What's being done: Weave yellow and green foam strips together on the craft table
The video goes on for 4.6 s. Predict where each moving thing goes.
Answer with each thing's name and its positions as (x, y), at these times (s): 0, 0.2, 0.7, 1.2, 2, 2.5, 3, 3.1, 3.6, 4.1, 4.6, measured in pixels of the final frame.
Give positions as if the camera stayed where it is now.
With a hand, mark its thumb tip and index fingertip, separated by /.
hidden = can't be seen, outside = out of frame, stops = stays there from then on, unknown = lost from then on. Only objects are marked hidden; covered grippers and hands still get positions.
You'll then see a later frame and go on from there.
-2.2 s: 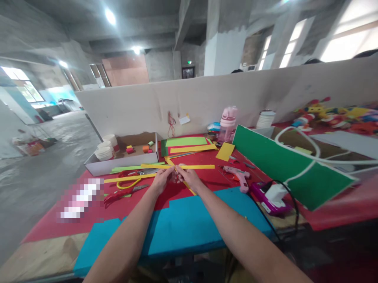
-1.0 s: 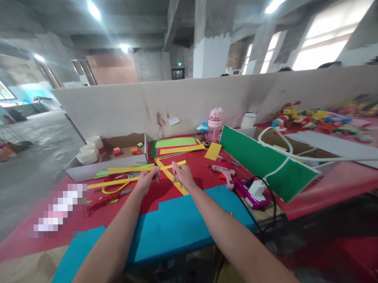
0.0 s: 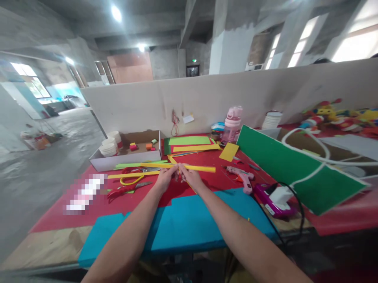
narrow yellow foam strip: (179, 167) (179, 166) (186, 164) (193, 167) (198, 168) (203, 173) (193, 172) (190, 166) (175, 160) (178, 162) (189, 167)
left hand: (178, 164)/(177, 175) (177, 164)/(176, 175) (171, 161)/(171, 174) (180, 166)/(178, 177) (171, 161)/(171, 173) (155, 155)/(158, 162) (177, 164)/(176, 172) (173, 162)/(171, 170) (161, 160)/(159, 168) (167, 158)/(166, 166) (175, 163)/(173, 172)
right hand: (180, 163)/(182, 173) (181, 163)/(183, 174) (184, 162)/(186, 172) (179, 165)/(182, 175) (183, 162)/(185, 171) (189, 158)/(188, 168) (180, 164)/(181, 173) (183, 162)/(184, 172) (198, 154)/(198, 166) (178, 167)/(181, 173) (181, 165)/(182, 175)

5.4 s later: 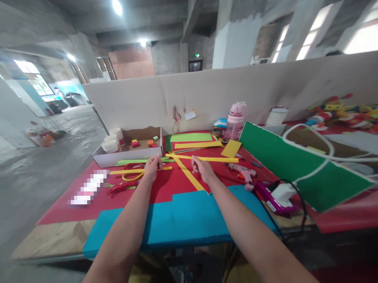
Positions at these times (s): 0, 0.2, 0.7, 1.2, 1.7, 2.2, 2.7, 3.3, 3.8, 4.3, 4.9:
narrow yellow foam strip: (201, 159) (211, 159) (209, 169) stops
wide yellow foam strip: (187, 171) (187, 171) (186, 170) (186, 171) (194, 166) (179, 161) (207, 180) (191, 176) (193, 176) (196, 177) (195, 180)
left hand: (161, 154)/(160, 163) (159, 153)/(160, 163) (164, 155)/(163, 164) (175, 162)/(172, 170) (175, 161)/(174, 169) (167, 155)/(171, 156) (185, 169)/(184, 167) (180, 163)/(178, 166) (181, 164)/(178, 168) (178, 169)/(180, 167) (178, 169)/(176, 170)
right hand: (193, 156)/(194, 164) (199, 152)/(196, 159) (185, 172)/(186, 168) (183, 173)/(186, 170) (190, 162)/(187, 162) (190, 165)/(178, 163) (177, 166)/(176, 155) (178, 166)/(176, 167) (179, 165)/(179, 169) (179, 166)/(181, 170) (177, 168)/(177, 174)

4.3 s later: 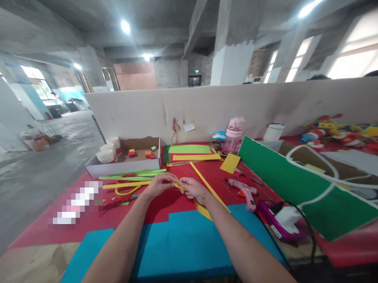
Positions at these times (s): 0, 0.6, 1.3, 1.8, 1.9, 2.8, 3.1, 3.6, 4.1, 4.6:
wide yellow foam strip: (196, 201) (196, 204) (208, 195) (206, 193) (206, 193) (207, 195) (208, 196) (208, 195) (207, 193) (206, 192)
left hand: (175, 185)/(178, 182) (176, 184)/(173, 185) (175, 183)/(174, 184) (175, 181)/(173, 181) (176, 181)/(173, 178) (176, 183)/(175, 183) (177, 183)/(175, 183) (175, 182)/(174, 183) (173, 178)/(171, 180) (173, 178)/(171, 180)

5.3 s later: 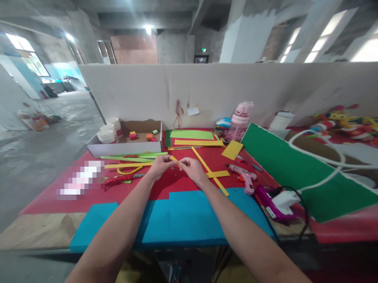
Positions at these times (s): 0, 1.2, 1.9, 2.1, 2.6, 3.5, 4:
wide yellow foam strip: (198, 173) (196, 175) (195, 175) (191, 174) (189, 173) (192, 172) (187, 163)
left hand: (178, 162)/(175, 164) (173, 157)/(171, 161) (178, 162)/(175, 166) (175, 159)/(172, 163) (173, 158)/(171, 163) (176, 161)/(173, 164) (172, 156)/(170, 159)

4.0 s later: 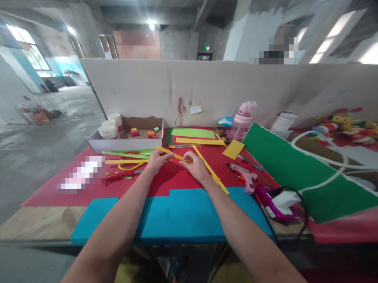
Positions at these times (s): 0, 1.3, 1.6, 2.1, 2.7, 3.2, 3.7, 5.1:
wide yellow foam strip: (188, 161) (185, 153) (185, 154) (186, 164) (185, 164) (184, 164) (184, 163) (189, 165)
left hand: (173, 154)/(172, 156) (161, 147)/(159, 149) (159, 147)/(158, 150) (171, 154)/(170, 157) (175, 156)/(174, 160) (175, 157)/(174, 160) (174, 156)/(173, 160) (178, 158)/(177, 161)
right hand: (180, 162)/(184, 160) (194, 156)/(192, 158) (202, 154)/(200, 153) (172, 158)/(173, 159) (176, 158)/(178, 161) (177, 158)/(179, 161) stops

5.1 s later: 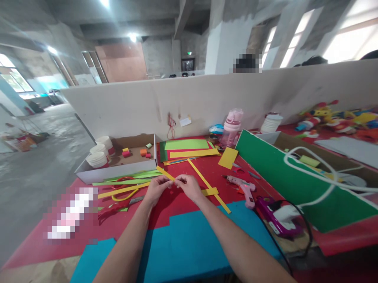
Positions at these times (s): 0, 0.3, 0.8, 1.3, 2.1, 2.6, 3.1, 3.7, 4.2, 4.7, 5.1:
wide yellow foam strip: (185, 186) (185, 186) (185, 188) (184, 190) (188, 192) (187, 193) (187, 192) (180, 185) (176, 182) stops
left hand: (173, 182)/(172, 184) (173, 183)/(172, 184) (173, 183)/(172, 185) (169, 181)/(168, 183) (171, 181)/(170, 184) (166, 178)/(165, 181) (159, 173)/(160, 174) (165, 176)/(164, 181) (168, 177)/(166, 182) stops

